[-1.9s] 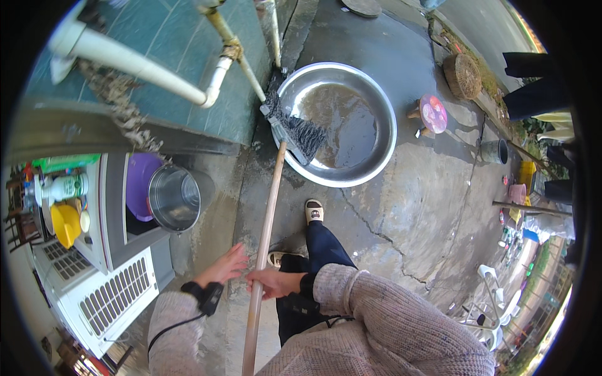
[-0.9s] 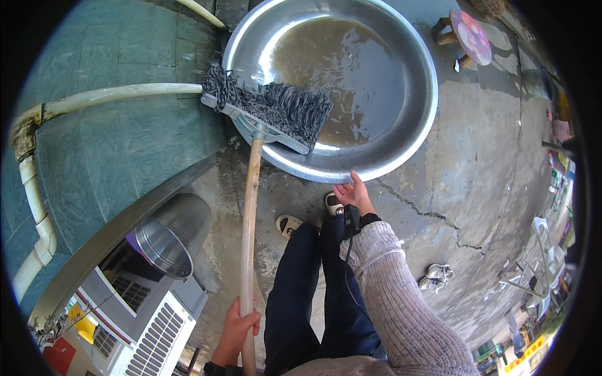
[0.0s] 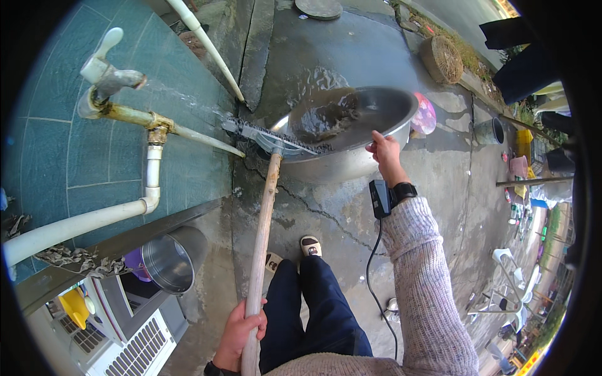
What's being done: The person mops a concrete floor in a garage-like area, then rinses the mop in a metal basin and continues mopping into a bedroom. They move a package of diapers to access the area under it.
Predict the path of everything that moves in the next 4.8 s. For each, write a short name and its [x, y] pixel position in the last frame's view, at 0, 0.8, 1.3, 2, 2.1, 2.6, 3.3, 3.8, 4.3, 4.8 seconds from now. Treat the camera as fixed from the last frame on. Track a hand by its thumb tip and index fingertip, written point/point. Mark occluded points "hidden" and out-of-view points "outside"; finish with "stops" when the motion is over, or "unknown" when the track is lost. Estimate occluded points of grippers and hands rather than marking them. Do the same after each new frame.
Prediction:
wooden-handled string mop: [266, 211] [233, 208] [234, 205] [238, 190] [242, 191] [256, 226] [267, 297] [249, 298] [244, 290] [281, 282]
large metal basin: [343, 133] [320, 90] [347, 110] [317, 171] [310, 170] stops
left hand: [261, 318]/[264, 303] [216, 309]/[226, 294] [224, 307]/[231, 291] [238, 320]/[241, 297] [242, 321]/[245, 298] [260, 341]/[264, 320] [272, 369]/[283, 354] [243, 365]/[255, 354] [241, 362]/[252, 354] [294, 358]/[306, 349]
right hand: [373, 132]/[374, 139] [286, 91]/[292, 94] [369, 122]/[374, 131] [307, 227]/[297, 232] [283, 224]/[273, 231] [261, 211]/[248, 227] [261, 252]/[266, 269] [251, 254]/[255, 270] [249, 252]/[252, 265] [275, 249]/[281, 260]

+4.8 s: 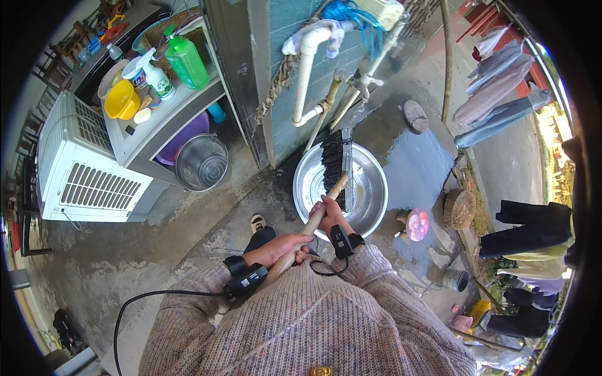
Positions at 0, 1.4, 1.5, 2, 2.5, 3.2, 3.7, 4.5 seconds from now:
wooden-handled string mop: [326, 203] [254, 260] [249, 264] [209, 305] [157, 327] [130, 359] [113, 367] [67, 322]
left hand: [310, 238]/[313, 242] [255, 280]/[265, 281] [252, 286]/[262, 285] [215, 317]/[224, 317] [168, 335]/[173, 336] [138, 363]/[137, 360] [120, 372]/[118, 369] [66, 341]/[69, 338]
right hand: [322, 196]/[321, 202] [328, 210]/[328, 211] [324, 209]/[324, 211] [291, 230]/[292, 230] [208, 245]/[211, 246] [120, 270]/[121, 267] [97, 282]/[100, 279] [73, 315]/[73, 315]

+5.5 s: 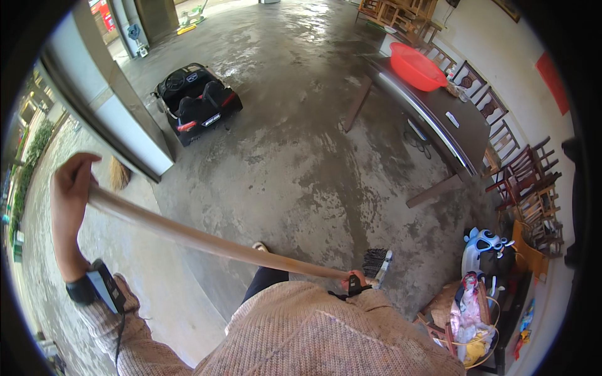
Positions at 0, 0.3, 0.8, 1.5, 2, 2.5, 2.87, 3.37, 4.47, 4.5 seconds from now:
wooden-handled string mop: [306, 269] [298, 175] [279, 63] [272, 20] [282, 9] outside outside outside outside outside
left hand: [84, 167]/[92, 162] [103, 120]/[105, 121] [162, 43]/[163, 45] outside outside outside outside outside outside outside
right hand: [347, 270]/[347, 273] [349, 201]/[344, 204] [296, 92]/[296, 94] [281, 48]/[282, 48] [290, 34]/[290, 34] [299, 23]/[298, 23] [304, 16]/[304, 16] [309, 9]/[308, 9] [330, 1]/[329, 2] [329, 1]/[328, 2]

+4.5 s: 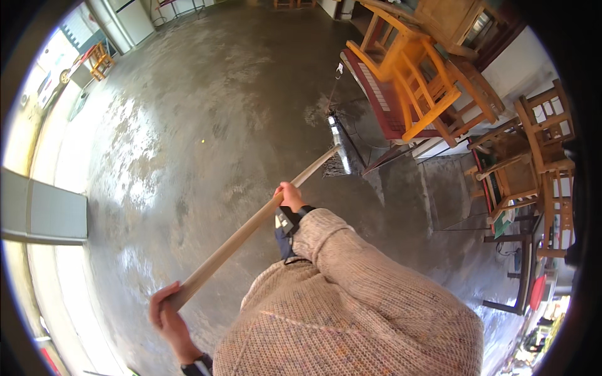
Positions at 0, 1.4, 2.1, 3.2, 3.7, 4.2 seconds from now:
wooden-handled string mop: [273, 204] [305, 161] [301, 151] [238, 50] [224, 11] outside
left hand: [170, 311]/[175, 301] [233, 189]/[233, 184] [244, 176]/[243, 173] [206, 18]/[211, 12] outside outside
right hand: [287, 182]/[287, 186] [255, 167]/[253, 173] [261, 175]/[259, 178] [250, 87]/[258, 79] [235, 38]/[241, 38] [244, 12]/[247, 11]

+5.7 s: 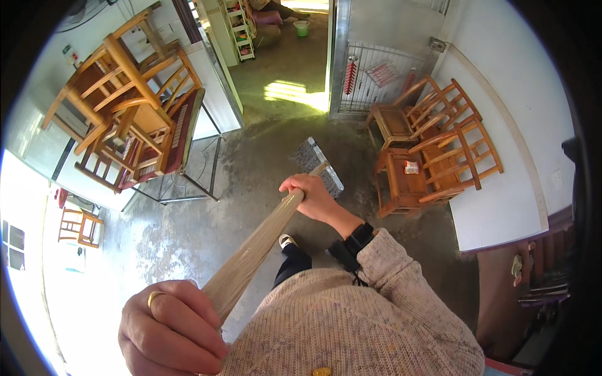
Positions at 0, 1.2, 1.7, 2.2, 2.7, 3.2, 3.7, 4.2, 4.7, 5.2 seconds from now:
wooden-handled string mop: [292, 201] [264, 5] [250, 1] [222, 2] [200, 9] [173, 21] [153, 30] [138, 57] [144, 75] [137, 75]
left hand: outside outside outside outside outside [175, 5]/[174, 5] [155, 16]/[153, 16] [132, 47]/[132, 48] [138, 68]/[141, 69] [137, 70]/[136, 73]
right hand: [289, 198]/[285, 189] [268, 29]/[264, 27] [253, 21]/[251, 20] [223, 20]/[220, 19] [201, 26]/[199, 26] [176, 35]/[174, 35] [155, 44]/[154, 44] [142, 67]/[141, 67] [147, 77]/[147, 77] [141, 78]/[140, 78]

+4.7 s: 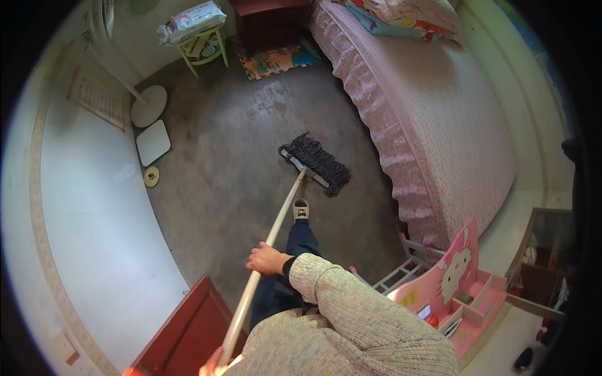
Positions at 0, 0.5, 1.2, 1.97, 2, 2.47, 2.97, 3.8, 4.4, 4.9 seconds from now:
wooden-handled string mop: [274, 232] [310, 110] [260, 125] [264, 146] [272, 142] [328, 167] [223, 210] [385, 223] [309, 209] [179, 216]
left hand: [216, 352]/[226, 347] [295, 161]/[286, 149] [222, 219]/[216, 206] [130, 199]/[140, 183] [141, 185]/[151, 170] [275, 188]/[284, 172] [96, 281]/[95, 272] [394, 164]/[393, 165] [187, 189]/[220, 199] [148, 342]/[146, 335]
right hand: [259, 268]/[259, 268] [311, 118]/[309, 116] [252, 151]/[251, 150] [231, 176]/[228, 173] [240, 170]/[238, 166] [332, 174]/[331, 171] [190, 240]/[187, 238] [378, 228]/[375, 230] [304, 209]/[299, 202] [187, 238]/[185, 238]

